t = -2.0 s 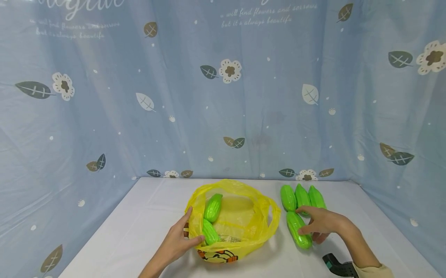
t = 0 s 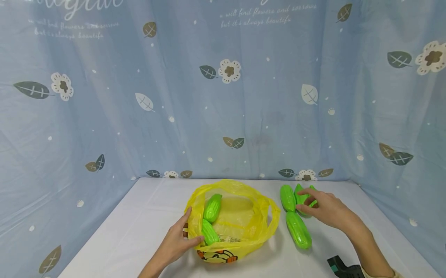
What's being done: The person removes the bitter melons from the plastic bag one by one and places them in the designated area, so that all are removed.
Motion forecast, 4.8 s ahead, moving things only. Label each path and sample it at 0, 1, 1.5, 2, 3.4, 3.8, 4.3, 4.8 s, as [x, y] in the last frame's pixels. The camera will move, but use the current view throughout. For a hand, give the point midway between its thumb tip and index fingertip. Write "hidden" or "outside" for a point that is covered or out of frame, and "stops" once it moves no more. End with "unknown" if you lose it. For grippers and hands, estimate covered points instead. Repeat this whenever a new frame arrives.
right hand: [297, 205] [283, 197] [262, 190] [245, 190] [211, 215] [206, 224] [205, 227] [203, 231]

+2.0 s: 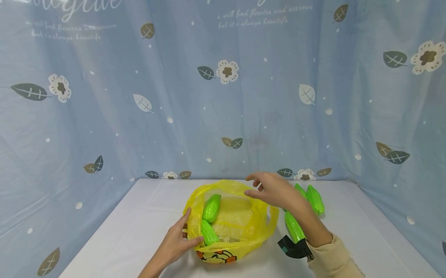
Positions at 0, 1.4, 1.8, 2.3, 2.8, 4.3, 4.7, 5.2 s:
right hand: [244, 190] [210, 215] [205, 224] [204, 228] [203, 231] [204, 231] [208, 230] [212, 229]

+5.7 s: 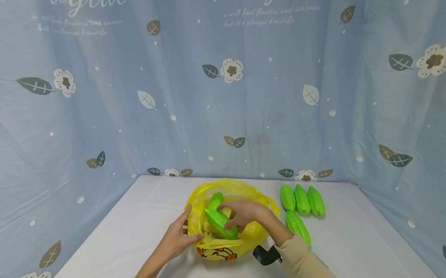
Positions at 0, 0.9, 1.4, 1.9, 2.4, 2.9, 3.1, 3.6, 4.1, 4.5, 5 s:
green bitter melon: [222, 223] [239, 207] [256, 202] [274, 201] [290, 204] [304, 210] [307, 213] [311, 219] [315, 224] [317, 227] [316, 229]
right hand: [218, 223] [238, 204] [255, 199] [274, 198] [293, 201] [306, 207] [310, 209] [312, 214] [315, 220] [316, 223] [315, 225]

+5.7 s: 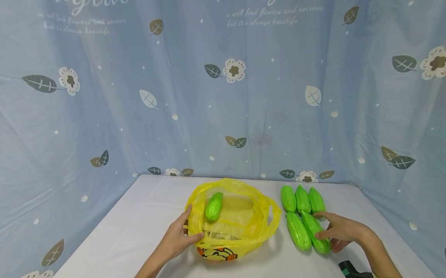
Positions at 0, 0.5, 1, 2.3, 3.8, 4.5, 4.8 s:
right hand: [315, 229] [316, 228] [317, 218] [287, 189] [231, 193] [221, 200] [219, 202]

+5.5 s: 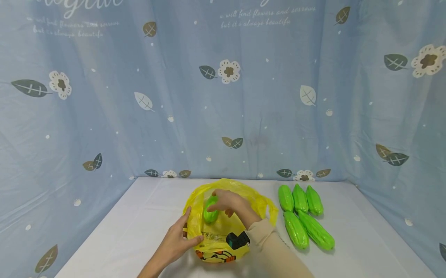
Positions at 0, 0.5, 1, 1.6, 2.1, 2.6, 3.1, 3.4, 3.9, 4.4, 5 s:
green bitter melon: [210, 209] [210, 209] [210, 209] [210, 210] [212, 212] [218, 213] [221, 213] [222, 214] [227, 213] [239, 210] [260, 203]
right hand: [208, 205] [208, 205] [208, 204] [207, 204] [208, 207] [212, 210] [216, 211] [217, 211] [221, 210] [234, 204] [257, 196]

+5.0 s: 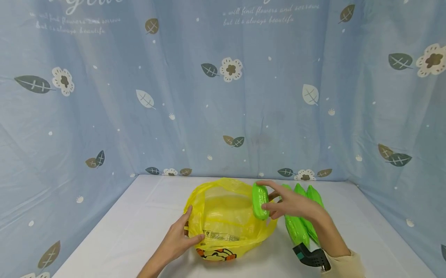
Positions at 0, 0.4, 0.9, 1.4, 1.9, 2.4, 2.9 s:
green bitter melon: [261, 202] [278, 202] [294, 209] [310, 214] [321, 217] [333, 222] [336, 227]
right hand: [258, 195] [277, 196] [294, 202] [310, 208] [321, 211] [332, 216] [334, 221]

